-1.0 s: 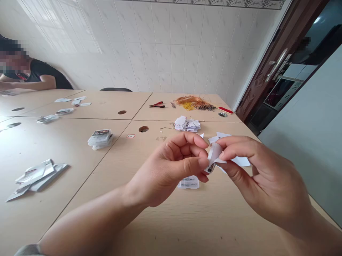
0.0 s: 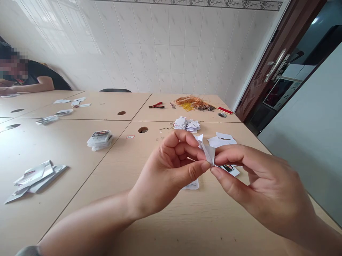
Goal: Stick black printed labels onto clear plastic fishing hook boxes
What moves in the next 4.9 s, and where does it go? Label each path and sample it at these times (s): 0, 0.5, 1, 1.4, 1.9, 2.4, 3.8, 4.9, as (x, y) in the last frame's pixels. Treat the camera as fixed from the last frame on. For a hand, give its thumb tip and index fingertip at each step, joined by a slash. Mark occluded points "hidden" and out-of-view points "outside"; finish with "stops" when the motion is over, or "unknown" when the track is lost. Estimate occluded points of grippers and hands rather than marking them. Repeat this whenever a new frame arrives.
clear plastic fishing hook box: (192, 185) (192, 185) (192, 185) (192, 185) (192, 185) (192, 185) (190, 178) (211, 155)
black printed label: hidden hidden hidden hidden hidden (209, 154) (228, 133) (246, 212)
white label backing paper: (208, 154) (209, 157) (208, 158) (207, 157) (204, 152) (200, 151) (229, 150) (238, 207)
left hand: (217, 166)/(196, 150) (212, 167)/(199, 156) (212, 164)/(197, 152) (207, 164)/(195, 147) (200, 160)/(192, 142) (189, 157)/(190, 138) (186, 191)/(189, 173) (205, 164)/(234, 147)
right hand: (218, 165)/(219, 169) (218, 168)/(213, 174) (216, 166)/(218, 176) (215, 164)/(220, 174) (216, 161)/(220, 172) (220, 148)/(216, 144) (223, 127)/(230, 129) (233, 195)/(238, 197)

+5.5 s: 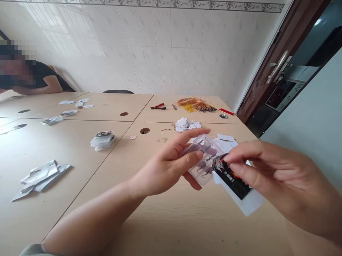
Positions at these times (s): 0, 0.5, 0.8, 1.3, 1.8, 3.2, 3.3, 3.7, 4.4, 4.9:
clear plastic fishing hook box: (203, 161) (206, 173) (206, 170) (205, 169) (206, 169) (205, 168) (205, 167) (204, 166) (197, 162) (197, 160)
black printed label: (232, 176) (228, 183) (229, 182) (225, 181) (225, 179) (223, 176) (222, 177) (221, 177) (206, 158) (205, 157)
white label backing paper: (247, 201) (246, 211) (246, 211) (241, 208) (240, 206) (234, 200) (234, 201) (232, 203) (217, 175) (215, 171)
left hand: (206, 152)/(212, 132) (207, 165)/(224, 145) (213, 168)/(227, 146) (215, 166)/(228, 145) (213, 162)/(227, 144) (213, 159)/(224, 145) (212, 158)/(224, 146) (213, 155)/(222, 147) (207, 144)/(203, 144) (207, 145)/(204, 144)
right hand: (227, 162)/(229, 169) (231, 167)/(220, 171) (232, 168)/(219, 167) (229, 168)/(220, 164) (229, 167)/(217, 165) (223, 165)/(213, 162) (223, 166)/(213, 161) (221, 164)/(212, 158) (214, 161)/(207, 151) (215, 159)/(213, 158)

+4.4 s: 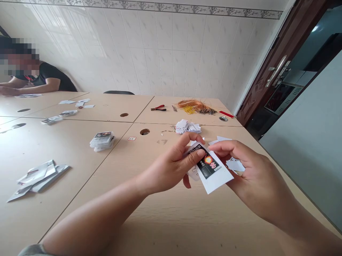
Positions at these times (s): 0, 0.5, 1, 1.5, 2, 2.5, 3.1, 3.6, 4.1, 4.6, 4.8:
clear plastic fishing hook box: (196, 165) (196, 164) (196, 154) (196, 155) (197, 165) (199, 157) (203, 170) stops
black printed label: (205, 161) (204, 160) (201, 155) (200, 155) (205, 155) (204, 147) (211, 151) (209, 155) stops
white label backing paper: (215, 178) (213, 175) (207, 165) (206, 165) (218, 166) (218, 146) (228, 145) (225, 144) (229, 147) stops
left hand: (206, 148)/(203, 148) (206, 148)/(203, 147) (203, 147)/(201, 145) (202, 147)/(199, 145) (196, 156)/(204, 140) (206, 159)/(205, 136) (212, 179)/(216, 139) (218, 181)/(219, 144) (210, 181)/(220, 153) (207, 176)/(217, 151) (206, 174)/(215, 152)
right hand: (213, 164)/(206, 155) (214, 163)/(212, 161) (217, 162)/(212, 160) (220, 161)/(215, 158) (219, 157)/(215, 156) (211, 160)/(212, 159) (212, 160)/(211, 159) (215, 163)/(210, 163) (217, 164)/(212, 164) (220, 163)/(212, 159) (219, 161)/(211, 159)

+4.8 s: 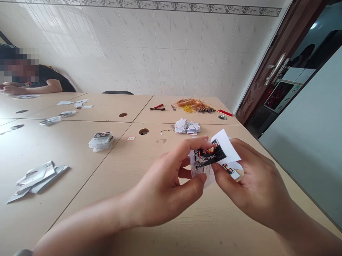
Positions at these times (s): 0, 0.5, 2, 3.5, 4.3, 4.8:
clear plastic fishing hook box: (203, 171) (199, 169) (201, 174) (202, 176) (202, 179) (203, 174)
white label backing paper: (226, 146) (218, 146) (220, 148) (220, 149) (221, 150) (222, 151)
left hand: (205, 173)/(213, 150) (201, 167)/(207, 150) (201, 165)/(210, 151) (206, 163)/(210, 157) (207, 166)/(211, 156) (210, 164)/(209, 145)
right hand: (218, 159)/(210, 158) (213, 159)/(203, 157) (215, 160)/(212, 166) (217, 161)/(210, 166) (213, 162)/(210, 163) (218, 160)/(213, 158)

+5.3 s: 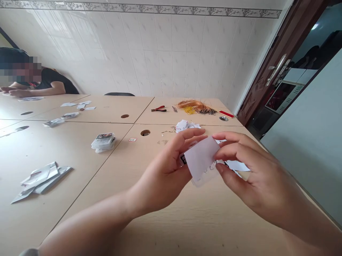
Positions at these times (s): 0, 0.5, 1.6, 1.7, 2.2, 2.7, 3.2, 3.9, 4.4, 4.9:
clear plastic fishing hook box: (202, 169) (196, 161) (198, 162) (198, 164) (194, 164) (195, 165) (196, 166) (195, 164) (193, 166) (190, 166)
black printed label: (184, 159) (197, 166) (201, 166) (201, 168) (196, 169) (196, 169) (196, 170) (195, 167) (193, 161) (190, 157)
white label backing paper: (202, 156) (217, 158) (222, 183) (225, 187) (217, 184) (214, 178) (217, 183) (217, 185) (214, 187) (213, 188)
left hand: (205, 159)/(205, 136) (207, 169)/(206, 135) (216, 166)/(218, 158) (218, 169)/(220, 160) (216, 167)/(215, 166) (216, 167)/(217, 165) (214, 170)/(214, 163) (217, 169)/(212, 161) (214, 162)/(206, 158) (211, 157)/(204, 153)
right hand: (218, 162)/(214, 158) (217, 157)/(220, 160) (215, 163)/(225, 172) (216, 162)/(224, 172) (219, 164)/(228, 175) (214, 166)/(220, 171) (218, 165)/(220, 167) (228, 169)/(228, 181) (230, 171)/(226, 190) (229, 175)/(225, 194)

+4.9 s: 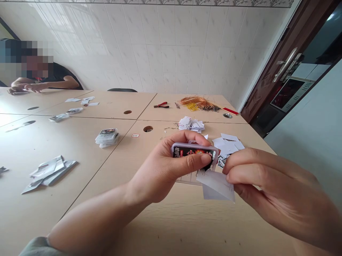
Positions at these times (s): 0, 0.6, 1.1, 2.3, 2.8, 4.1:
clear plastic fishing hook box: (194, 163) (195, 166) (196, 168) (201, 171) (199, 167) (201, 172)
black printed label: (194, 154) (196, 155) (196, 155) (199, 157) (200, 156) (204, 161)
white label backing paper: (216, 186) (214, 193) (219, 194) hidden (193, 202) (193, 202)
left hand: (216, 154)/(208, 150) (216, 155)/(209, 149) (216, 154)/(207, 149) (195, 136)/(213, 139) (196, 131)/(211, 137) (188, 123)/(212, 147)
right hand: (234, 173)/(230, 192) (228, 182)/(212, 190) (228, 181)/(213, 187) (226, 149)/(214, 130) (234, 170)/(214, 171) (213, 191)/(205, 176)

